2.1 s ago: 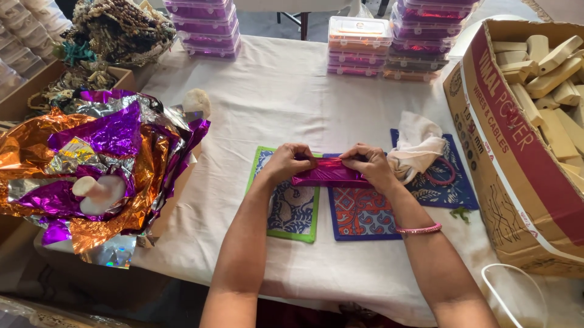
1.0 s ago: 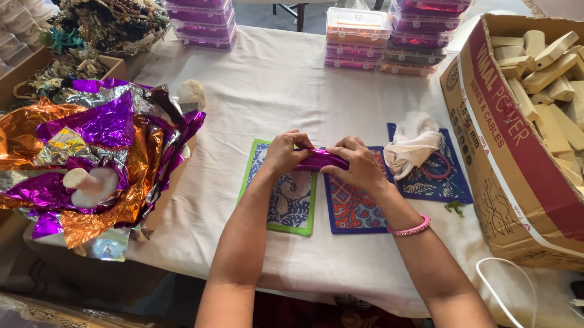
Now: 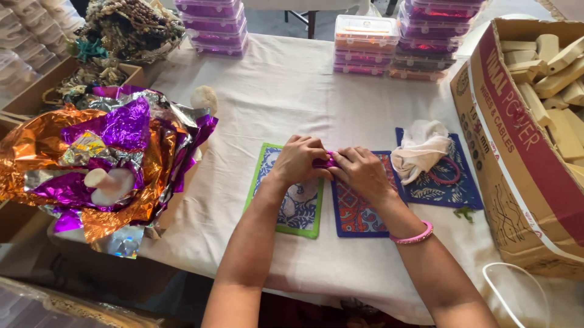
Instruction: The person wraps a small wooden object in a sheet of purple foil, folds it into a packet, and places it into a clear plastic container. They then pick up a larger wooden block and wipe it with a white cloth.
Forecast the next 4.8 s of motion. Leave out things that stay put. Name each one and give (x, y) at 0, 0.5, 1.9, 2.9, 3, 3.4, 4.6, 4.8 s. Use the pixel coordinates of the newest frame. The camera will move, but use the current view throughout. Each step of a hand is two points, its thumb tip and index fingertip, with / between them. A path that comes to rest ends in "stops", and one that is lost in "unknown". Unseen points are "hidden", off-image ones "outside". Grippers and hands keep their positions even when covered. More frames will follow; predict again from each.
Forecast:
purple foil packet: (328, 159) (336, 161) (332, 149) (368, 122) (382, 117) (356, 129) (355, 126) (342, 138)
clear plastic container: hidden hidden outside (297, 140) (315, 148) (318, 137) (321, 147) (320, 149)
left hand: (332, 177)/(325, 160) (329, 174)/(328, 160) outside (267, 127)/(261, 106) (298, 169)/(286, 127) (309, 165)/(296, 122) (305, 176)/(294, 119) (301, 181)/(291, 121)
right hand: (330, 170)/(335, 153) (333, 173)/(348, 163) (337, 158)/(335, 143) (375, 134)/(379, 118) (383, 130)/(392, 115) (364, 139)/(368, 122) (359, 137)/(360, 120) (348, 144)/(346, 132)

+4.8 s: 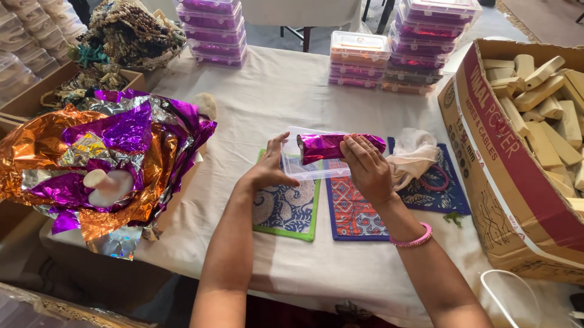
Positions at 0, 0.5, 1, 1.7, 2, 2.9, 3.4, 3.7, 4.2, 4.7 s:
purple foil packet: (338, 147) (322, 159) (327, 164) (324, 161) (317, 160) (322, 155) (319, 152) (323, 153) (320, 151) (356, 95)
clear plastic container: (316, 157) (321, 158) (325, 163) (325, 163) (325, 163) (324, 161) (321, 159) (323, 160) (323, 154) (358, 96)
left hand: (297, 188)/(289, 130) (303, 189)/(294, 129) (317, 157)/(296, 133) (314, 161)/(315, 153) (305, 150)/(309, 149) (302, 154)/(301, 155) (300, 153)/(299, 152) (300, 153)/(296, 152) (291, 137)/(278, 115) (305, 156)/(305, 135)
right hand: (343, 152)/(341, 141) (332, 165)/(324, 154) (330, 156)/(324, 152) (331, 165)/(329, 151) (325, 160)/(325, 150) (350, 150)/(349, 143) (346, 157)/(342, 145) (345, 151)/(350, 149) (331, 177)/(329, 174) (359, 111)/(360, 111)

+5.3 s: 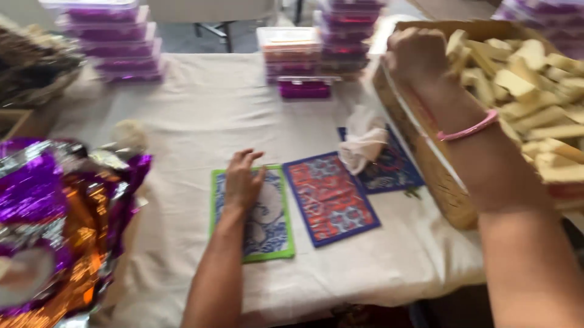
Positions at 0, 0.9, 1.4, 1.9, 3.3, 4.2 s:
white cloth: (363, 141) (363, 141) (363, 141) (363, 141) (311, 130) (284, 139)
pale wooden block: hidden (564, 141) (566, 91) (296, 180) (300, 178) (287, 174)
left hand: (264, 168)/(260, 152) (279, 169)/(262, 173) (280, 160)/(270, 163) (295, 151)/(301, 149) (304, 154)/(308, 143) (278, 142)/(291, 134)
right hand: (384, 58)/(401, 50) (518, 134)/(567, 111) (530, 114)/(561, 92) (301, 187)/(291, 153) (315, 135)/(315, 125) (287, 157)/(287, 136)

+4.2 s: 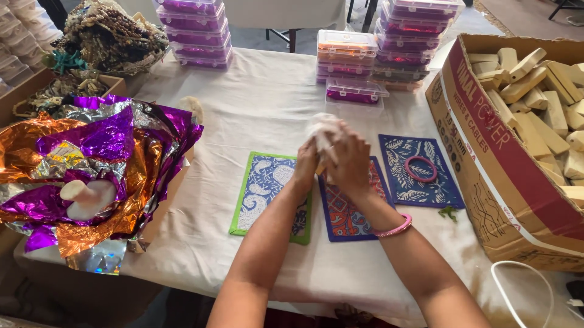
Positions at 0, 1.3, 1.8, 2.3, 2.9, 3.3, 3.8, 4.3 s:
white cloth: (323, 132) (349, 132) (344, 150) (329, 149) (323, 133) (363, 128) (365, 133) (350, 132)
pale wooden block: (321, 162) (329, 167) (312, 162) (294, 156) stops
pale wooden block: hidden hidden hidden (314, 132) (326, 141) (333, 146) (335, 148) (333, 169)
left hand: (317, 137)/(330, 131) (339, 156)/(346, 151) (323, 163)/(329, 143) (315, 132)/(308, 117) (296, 131)/(329, 126) (330, 143)/(334, 133) (337, 144)/(335, 131) (347, 158)/(346, 144)
right hand: (323, 152)/(326, 131) (349, 138)/(356, 126) (337, 154)/(347, 140) (326, 154)/(333, 133) (315, 159)/(312, 135) (357, 136)/(362, 120) (367, 134)/(366, 128) (356, 140)/(357, 126)

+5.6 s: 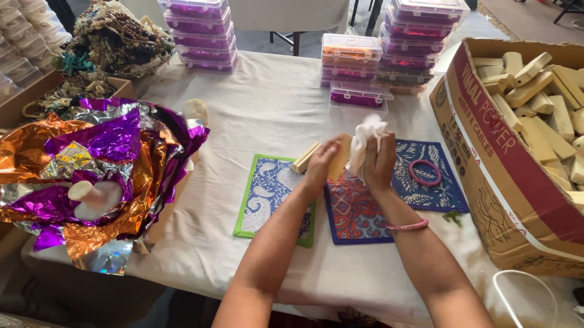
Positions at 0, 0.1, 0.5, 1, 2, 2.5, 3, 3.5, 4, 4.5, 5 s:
white cloth: (366, 140) (343, 160) (364, 154) (366, 150) (349, 149) (346, 138) (355, 134) (346, 130) (351, 131) (340, 132) (332, 143)
pale wooden block: (306, 159) (306, 159) (306, 159) (306, 159) (306, 159) (312, 148) (333, 170) (333, 167) (336, 166) (333, 170) (317, 157)
pale wooden block: (339, 156) (327, 149) (343, 167) (346, 163) (340, 173) (333, 184) stops
left hand: (335, 146)/(342, 138) (320, 138)/(325, 125) (346, 152)/(356, 144) (348, 155)/(352, 145) (343, 151)/(342, 149) (313, 158)/(307, 130) (342, 151)/(353, 150) (338, 148)/(345, 143) (336, 144)/(348, 143) (340, 149)/(349, 147) (330, 145)/(343, 142)
right hand: (372, 137)/(372, 136) (344, 162)/(347, 163) (366, 138)/(375, 136) (361, 143)/(368, 131) (346, 147)/(352, 135) (343, 153)/(345, 136) (352, 145)/(356, 126) (338, 150)/(344, 129) (344, 147)/(354, 126) (335, 154)/(337, 134) (325, 162)/(330, 138)

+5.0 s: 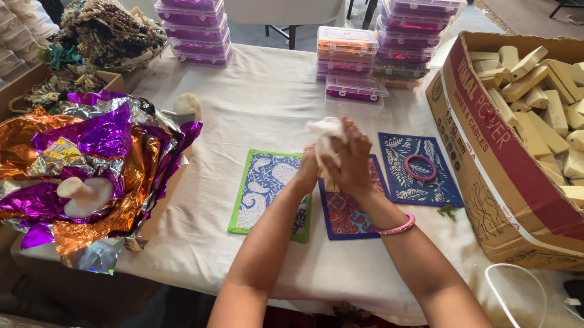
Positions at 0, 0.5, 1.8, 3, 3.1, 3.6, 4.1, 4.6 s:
white cloth: (328, 138) (324, 155) (358, 135) (336, 162) (321, 173) (330, 158) (339, 142) (337, 140)
pale wooden block: (314, 156) (300, 144) (289, 156) stops
pale wooden block: (330, 184) (330, 184) (343, 160) (321, 145) (319, 143) (326, 138) (326, 154) (325, 156)
left hand: (326, 141)/(339, 138) (307, 147)/(288, 124) (349, 147)/(353, 137) (315, 136)/(317, 126) (311, 138)/(315, 124) (304, 134)/(323, 127) (326, 148)/(328, 132) (323, 141)/(330, 134)
right hand: (321, 158)/(325, 134) (318, 168)/(322, 149) (365, 132)/(362, 130) (340, 146)/(344, 147) (321, 161)/(326, 157) (319, 159)/(318, 146) (338, 140)/(346, 120) (334, 147)/(338, 128)

